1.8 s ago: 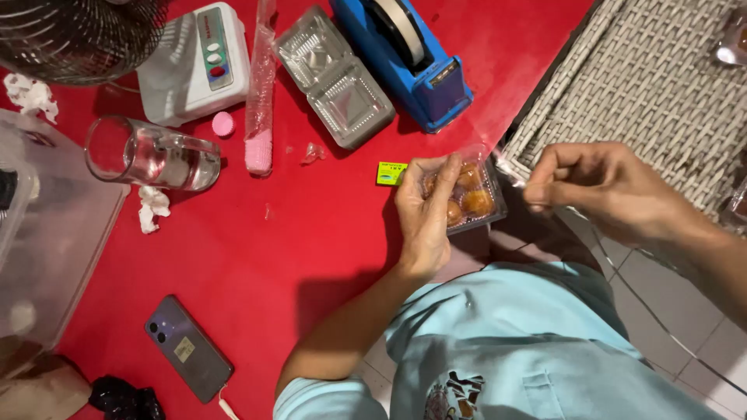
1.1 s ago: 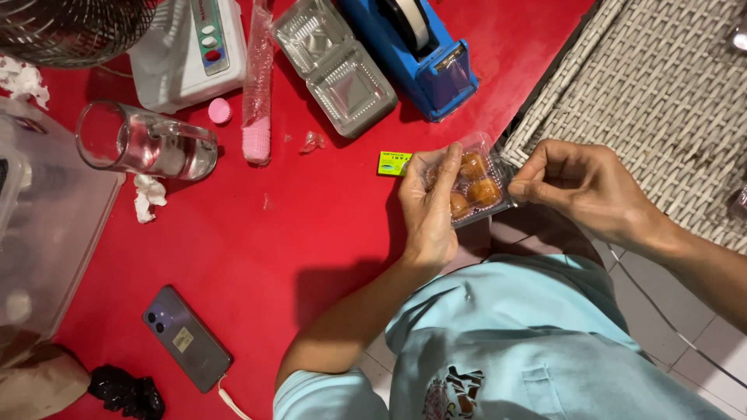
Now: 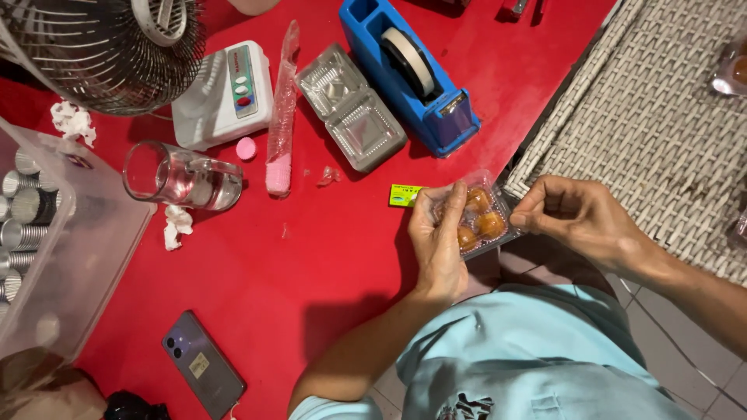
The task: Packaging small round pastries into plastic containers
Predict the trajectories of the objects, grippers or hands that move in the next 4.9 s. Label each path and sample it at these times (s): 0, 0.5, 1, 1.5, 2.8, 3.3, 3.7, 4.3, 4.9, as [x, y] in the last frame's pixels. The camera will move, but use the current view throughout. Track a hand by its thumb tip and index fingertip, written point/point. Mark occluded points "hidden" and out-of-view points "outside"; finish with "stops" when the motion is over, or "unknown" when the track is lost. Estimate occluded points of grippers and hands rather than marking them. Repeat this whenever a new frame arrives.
clear plastic container with four round pastries: [477, 216] [477, 217] [479, 218] [476, 217] [478, 214] [480, 216] [473, 210] [473, 208] [471, 200]
strip of clear adhesive tape: [500, 187] [498, 184] [483, 163] [478, 156] [487, 166] [484, 157] [481, 154] [483, 137] [506, 160]
left hand: [457, 187]/[454, 194] [457, 188]/[456, 195] [455, 187]/[453, 194] [456, 191]/[453, 194] [463, 186]/[456, 189] [469, 184]/[458, 188] [482, 198]/[458, 178] [489, 208]/[465, 178] [463, 190]/[460, 152]
right hand: [514, 221]/[514, 224] [520, 223]/[505, 221] [518, 228]/[521, 222] [524, 228]/[519, 242] [503, 190]/[501, 197] [497, 178]/[495, 180] [496, 171]/[495, 176] [467, 104]/[463, 114] [569, 187]/[557, 158]

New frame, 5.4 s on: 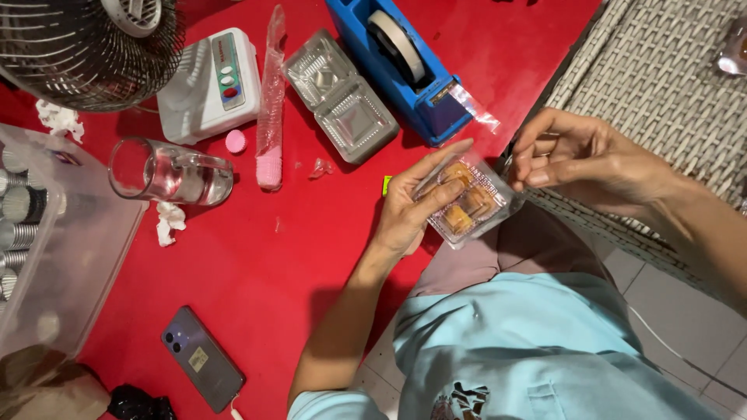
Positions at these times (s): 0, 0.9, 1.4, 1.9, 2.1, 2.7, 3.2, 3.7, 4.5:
strip of clear adhesive tape: [483, 119] [491, 162] [490, 167] [487, 163] [482, 160] [475, 160] [477, 162] [484, 168] [483, 165]
left hand: [461, 186]/[465, 143] [463, 186]/[467, 147] [459, 188]/[470, 149] [464, 189]/[471, 149] [464, 191]/[470, 150] [466, 187]/[470, 148] [467, 192]/[475, 158] [472, 195]/[477, 159] [479, 201]/[484, 165]
right hand: [542, 179]/[519, 154] [523, 182]/[502, 157] [525, 186]/[505, 165] [521, 185]/[500, 163] [519, 188]/[497, 164] [511, 189]/[490, 163] [508, 198]/[484, 169] [507, 187]/[481, 164] [497, 186]/[495, 179]

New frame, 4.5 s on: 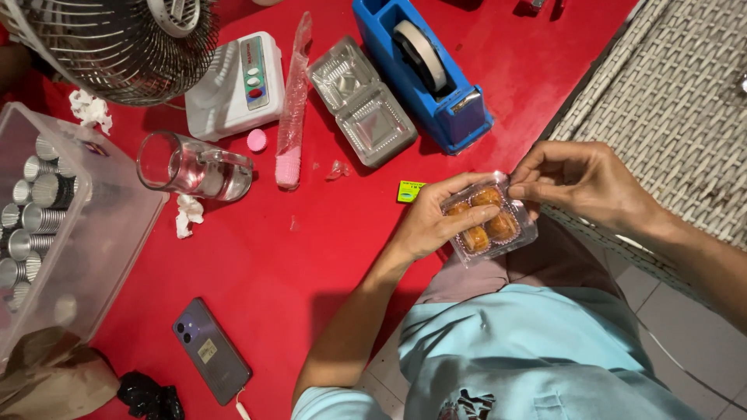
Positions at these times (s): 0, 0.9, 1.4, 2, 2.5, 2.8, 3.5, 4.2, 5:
clear plastic container with four round pastries: [488, 219] [493, 228] [500, 229] [499, 218] [482, 206] [484, 205] [485, 206] [501, 214] [490, 210]
strip of clear adhesive tape: [500, 176] [505, 185] [507, 186] [508, 146] [480, 148] [482, 148] [484, 148] [486, 131] [502, 140]
left hand: [494, 212]/[500, 176] [502, 222]/[508, 191] [507, 228]/[495, 177] [511, 213]/[514, 172] [492, 195]/[486, 157] [493, 197]/[489, 160] [494, 200]/[488, 158] [519, 217]/[492, 153] [483, 201]/[485, 174]
right hand: [512, 198]/[511, 191] [517, 188]/[515, 180] [517, 184]/[511, 181] [529, 156]/[520, 154] [519, 199]/[519, 182] [520, 195]/[517, 182] [518, 190]/[520, 172] [529, 178]/[519, 185] [549, 147]/[519, 169]

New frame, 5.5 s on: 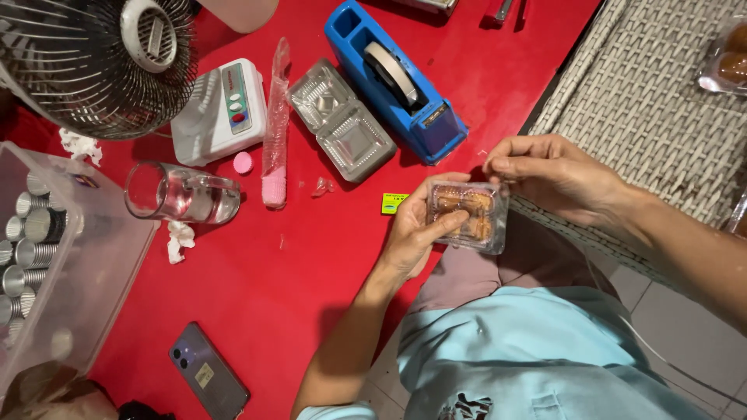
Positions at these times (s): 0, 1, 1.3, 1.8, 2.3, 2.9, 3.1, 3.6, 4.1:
strip of clear adhesive tape: [482, 155] hidden hidden hidden [487, 171] [471, 149] hidden hidden hidden
left hand: [466, 216]/[463, 179] [465, 217]/[465, 181] [464, 219]/[455, 180] [466, 233]/[459, 187] [466, 212]/[473, 167] [464, 209]/[456, 183] [466, 209]/[458, 184] [470, 209]/[461, 185] [475, 202]/[471, 187]
right hand: [500, 170]/[488, 171] [496, 165]/[490, 169] [510, 170]/[496, 166] [522, 192]/[500, 175] [525, 196]/[509, 191] [512, 197]/[498, 191] [510, 197]/[498, 192] [507, 203]/[495, 187] [513, 197]/[498, 184]

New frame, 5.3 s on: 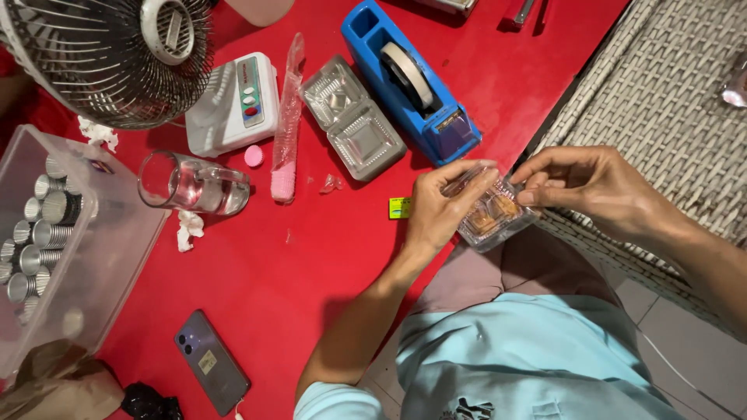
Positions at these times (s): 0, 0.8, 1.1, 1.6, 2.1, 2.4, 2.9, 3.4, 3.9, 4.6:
clear plastic container with four round pastries: [490, 208] [495, 204] [496, 203] [494, 205] [496, 198] [473, 204] [467, 202] [470, 200] [491, 199] [487, 176]
strip of clear adhesive tape: hidden hidden hidden hidden [474, 139] [475, 151] [470, 147] [472, 146] [474, 144] [460, 128]
left hand: [495, 175]/[496, 169] [490, 166]/[494, 167] [490, 165]/[491, 169] [490, 162]/[488, 167] [491, 193]/[468, 162] [467, 192]/[457, 167] [469, 193]/[456, 171] [471, 188]/[458, 167] [451, 176]/[424, 139] [425, 78]/[402, 41]
right hand: [525, 200]/[511, 184] [528, 203]/[526, 195] [527, 199]/[522, 188] [522, 198]/[534, 197] [513, 168]/[516, 175] [498, 179]/[500, 190] [486, 160]/[485, 161] [478, 153]/[481, 157] [493, 161]/[489, 152] [470, 128]/[469, 134]

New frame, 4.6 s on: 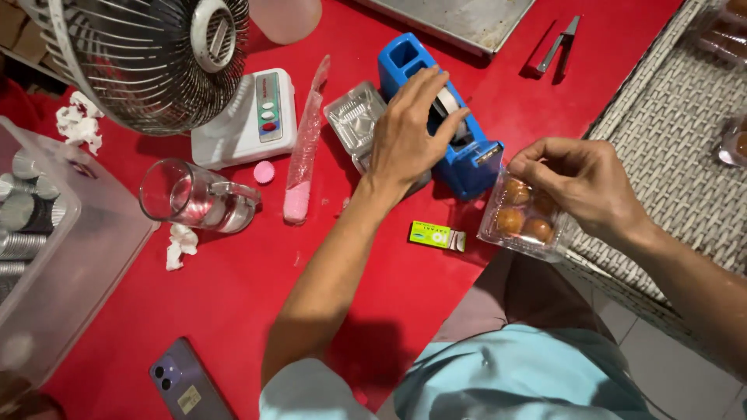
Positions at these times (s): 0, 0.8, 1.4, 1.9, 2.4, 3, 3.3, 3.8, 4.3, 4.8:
clear plastic container with four round pastries: [528, 212] [515, 205] [506, 215] [505, 216] [528, 210] [558, 207] [573, 207] [581, 203] [589, 200] [654, 161]
left hand: [466, 112]/[447, 74] [491, 154]/[457, 93] [493, 153]/[457, 96] [491, 153]/[457, 92] [485, 145]/[469, 108] [559, 230]/[517, 162] [568, 223]/[552, 179] [576, 215]/[560, 175] [590, 208]/[560, 171] [659, 156]/[630, 123]
right hand: [514, 164]/[510, 170] [505, 157]/[508, 168] [499, 169]/[504, 170] [501, 167]/[507, 178] [549, 165]/[548, 165] [599, 164]/[596, 171] [606, 168]/[609, 155] [662, 155]/[625, 151] [650, 157]/[627, 160] [717, 223]/[673, 215]

